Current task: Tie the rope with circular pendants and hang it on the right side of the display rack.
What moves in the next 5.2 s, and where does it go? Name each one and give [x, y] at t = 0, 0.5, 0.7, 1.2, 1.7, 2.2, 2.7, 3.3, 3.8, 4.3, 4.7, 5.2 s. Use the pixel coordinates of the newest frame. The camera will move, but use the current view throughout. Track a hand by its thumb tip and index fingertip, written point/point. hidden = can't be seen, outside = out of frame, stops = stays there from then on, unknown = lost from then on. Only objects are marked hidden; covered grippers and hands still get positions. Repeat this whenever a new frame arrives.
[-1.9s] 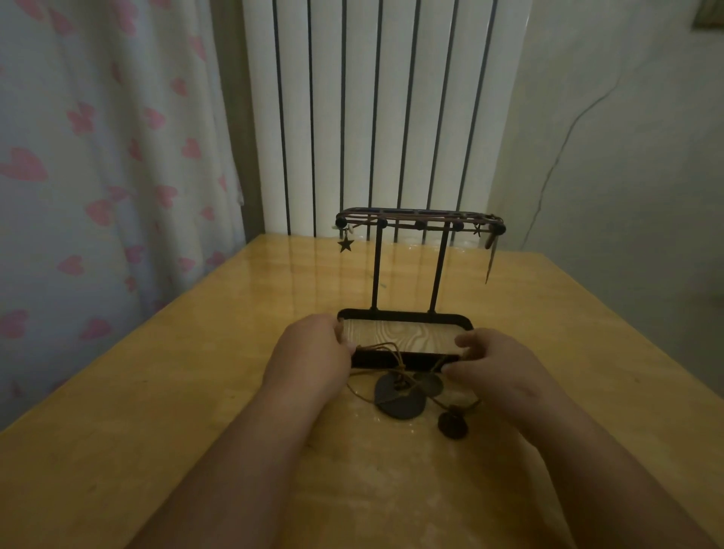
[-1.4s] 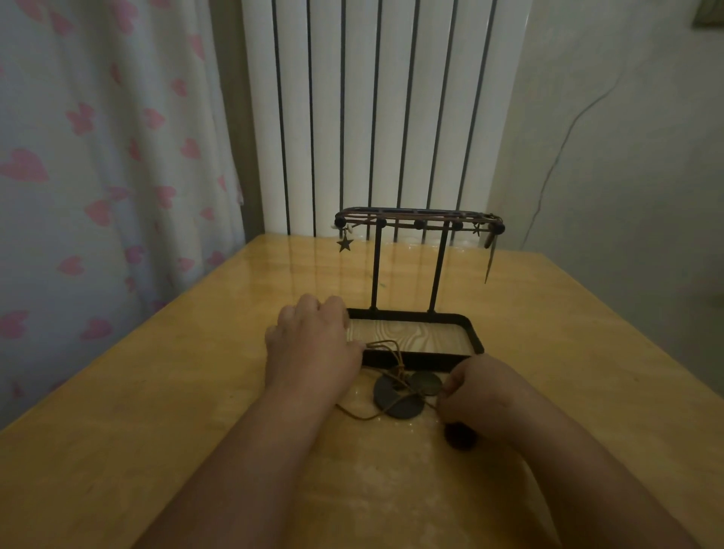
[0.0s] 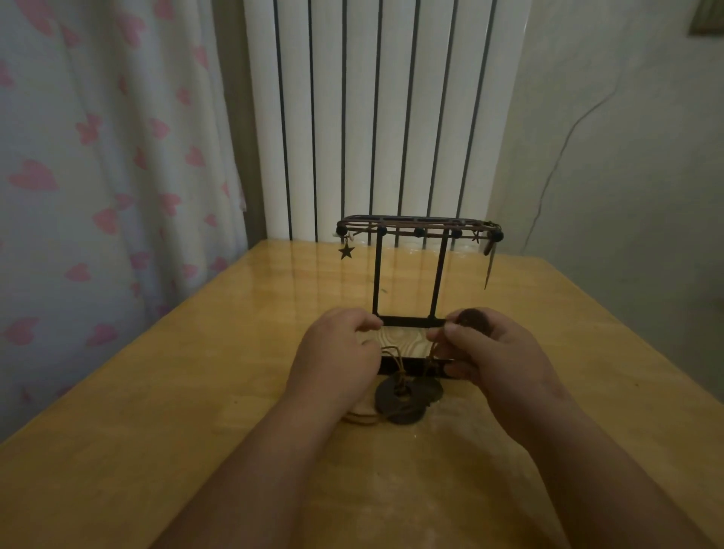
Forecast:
brown cord with dark circular pendants: [402, 400] [401, 400] [403, 398] [403, 391] [402, 386] [403, 386] [400, 376] [399, 382] [400, 386] [399, 383] stops
left hand: [369, 332]/[381, 309] [409, 311]/[420, 288] [418, 332]/[441, 302] [339, 243]/[352, 232] [349, 225]/[364, 213] [307, 199]/[319, 187] [310, 204]/[321, 193] [308, 218]/[317, 206] [324, 221]/[302, 205] [338, 237]/[354, 206] [337, 232]/[349, 203] [345, 227]/[347, 205]
right hand: [446, 325]/[438, 321] [418, 340]/[422, 327] [414, 336]/[424, 322] [404, 288]/[395, 291] [349, 301]/[342, 300] [388, 230]/[370, 242] [379, 228]/[368, 239] [384, 237]/[372, 249] [388, 233]/[379, 244] [380, 236]/[374, 246] [388, 218]/[384, 224] [420, 196]/[413, 204]

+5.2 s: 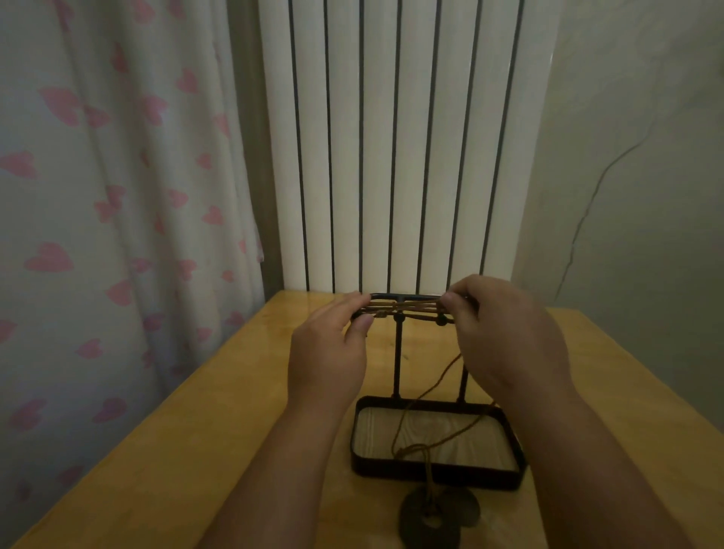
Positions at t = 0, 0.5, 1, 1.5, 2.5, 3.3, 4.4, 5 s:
brown cord with dark circular pendants: [430, 514] [434, 518] [436, 526] [433, 527] [425, 509] [333, 425] [428, 496] [424, 504]
left hand: [365, 313]/[367, 287] [364, 310]/[366, 286] [368, 309]/[366, 286] [421, 334]/[430, 324] [423, 380]/[430, 390] [365, 365]/[386, 366] [418, 306]/[398, 282] [395, 355]/[433, 369]
right hand: [449, 286]/[441, 291] [512, 285]/[508, 290] [571, 308]/[540, 311] [526, 353]/[515, 347] [480, 345]/[466, 338] [487, 339]/[473, 332] [453, 307]/[431, 331] [429, 347]/[420, 368]

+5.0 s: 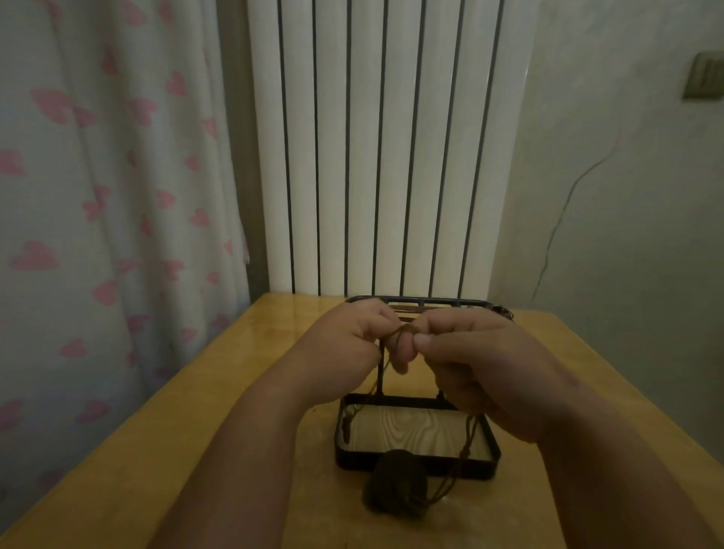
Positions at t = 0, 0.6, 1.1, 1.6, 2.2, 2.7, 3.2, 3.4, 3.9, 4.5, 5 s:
brown cord with dark circular pendants: [399, 481] [393, 490] [393, 493] [394, 500] [424, 524] [442, 528] [442, 522] [442, 525] [439, 519] stops
left hand: [376, 350]/[410, 361] [347, 294]/[358, 300] [349, 365]/[369, 379] [437, 431]/[430, 442] [329, 355]/[347, 371] [361, 414]/[370, 419] [440, 431]/[431, 427] [428, 420]/[431, 429] [425, 417]/[426, 431] [416, 417]/[420, 398] [414, 405]/[426, 416]
right hand: [406, 339]/[397, 358] [435, 309]/[420, 328] [430, 449]/[419, 449] [430, 417]/[423, 438] [448, 477]/[422, 457] [441, 466]/[426, 443] [427, 457]/[430, 438] [427, 447]/[425, 434] [430, 441]/[428, 425] [432, 439]/[430, 423] [427, 426]/[421, 429]

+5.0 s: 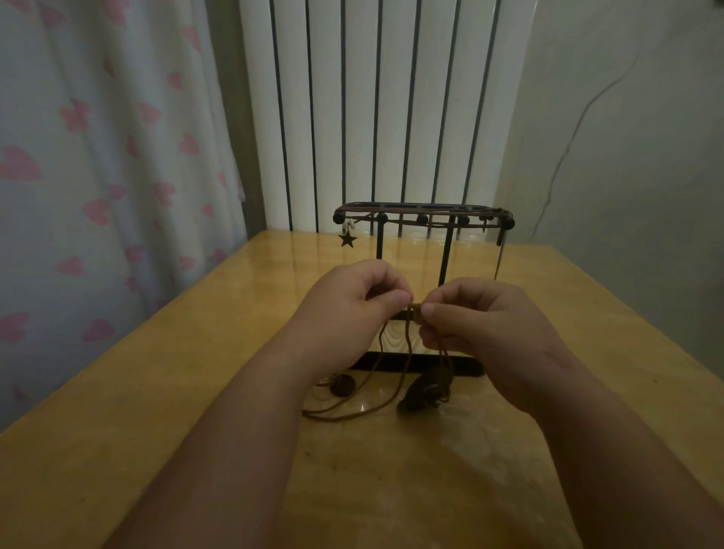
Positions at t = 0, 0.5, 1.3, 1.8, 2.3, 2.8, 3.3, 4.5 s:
brown cord with dark circular pendants: [430, 387] [426, 394] [430, 393] [458, 397] [447, 414] [414, 414] [414, 413] [412, 419]
left hand: [409, 290]/[421, 296] [408, 293]/[421, 296] [414, 295]/[423, 296] [422, 303]/[425, 308] [418, 323]/[423, 329] [410, 316]/[416, 322] [407, 318]/[413, 324] [407, 327]/[409, 340]
right hand: [422, 308]/[416, 311] [425, 306]/[412, 321] [426, 290]/[419, 299] [425, 300]/[417, 320] [427, 328]/[420, 327] [417, 315]/[412, 315] [409, 325]/[406, 317] [399, 337]/[397, 332]

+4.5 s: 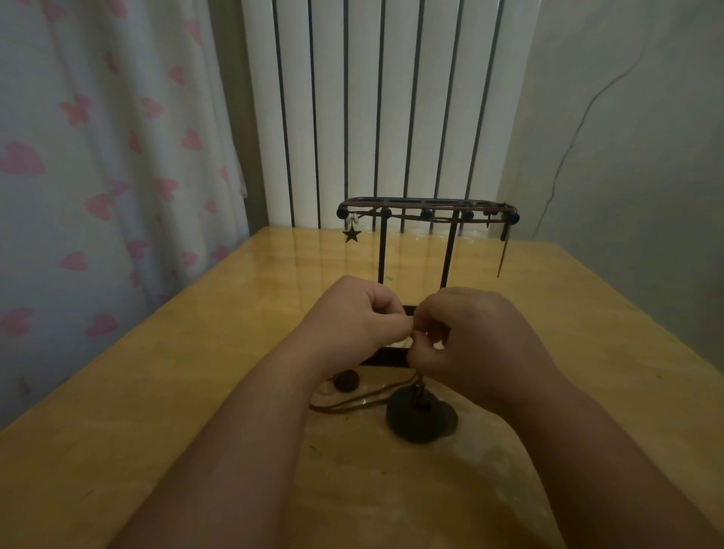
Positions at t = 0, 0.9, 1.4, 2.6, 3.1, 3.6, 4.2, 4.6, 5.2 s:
brown cord with dark circular pendants: [416, 413] [415, 418] [413, 429] [413, 423] [421, 410] [420, 412] [418, 417] stops
left hand: [412, 322]/[413, 335] [412, 310]/[415, 320] [412, 315]/[420, 322] [416, 324]/[423, 332] [405, 307]/[412, 320] [402, 309]/[409, 326] [401, 308]/[409, 322] [400, 310]/[403, 325] [387, 313]/[397, 324]
right hand: [404, 332]/[402, 327] [434, 305]/[428, 318] [419, 324]/[414, 327] [409, 329]/[418, 331] [445, 309]/[436, 300] [435, 308]/[439, 315] [419, 316]/[420, 299] [446, 287]/[433, 284] [433, 323]/[432, 337]

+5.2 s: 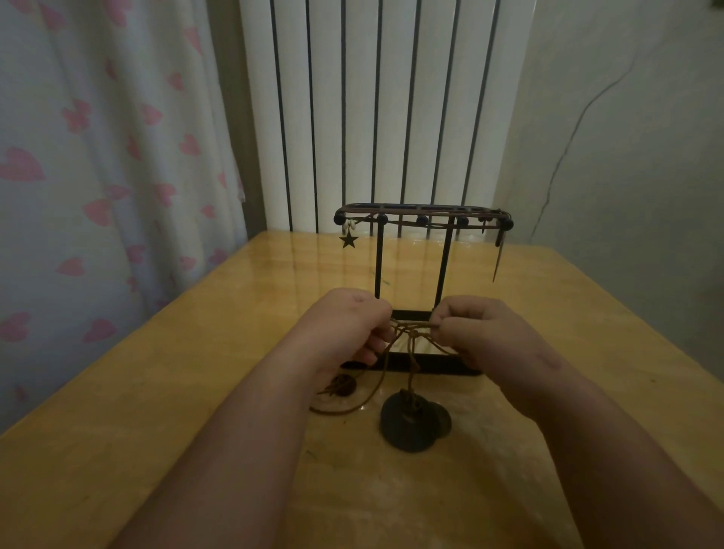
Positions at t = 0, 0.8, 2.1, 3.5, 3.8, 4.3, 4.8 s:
brown cord with dark circular pendants: [409, 421] [406, 421] [388, 419] [392, 409] stops
left hand: [383, 318]/[393, 328] [372, 313]/[383, 318] [378, 320]/[388, 309] [396, 315]/[408, 314] [400, 313]/[407, 318] [400, 333]/[410, 326] [374, 326]/[392, 326]
right hand: [428, 327]/[427, 342] [438, 318]/[423, 321] [438, 291]/[423, 313] [484, 290]/[476, 303] [456, 287]/[444, 274] [433, 300]/[424, 309] [493, 273]/[504, 282]

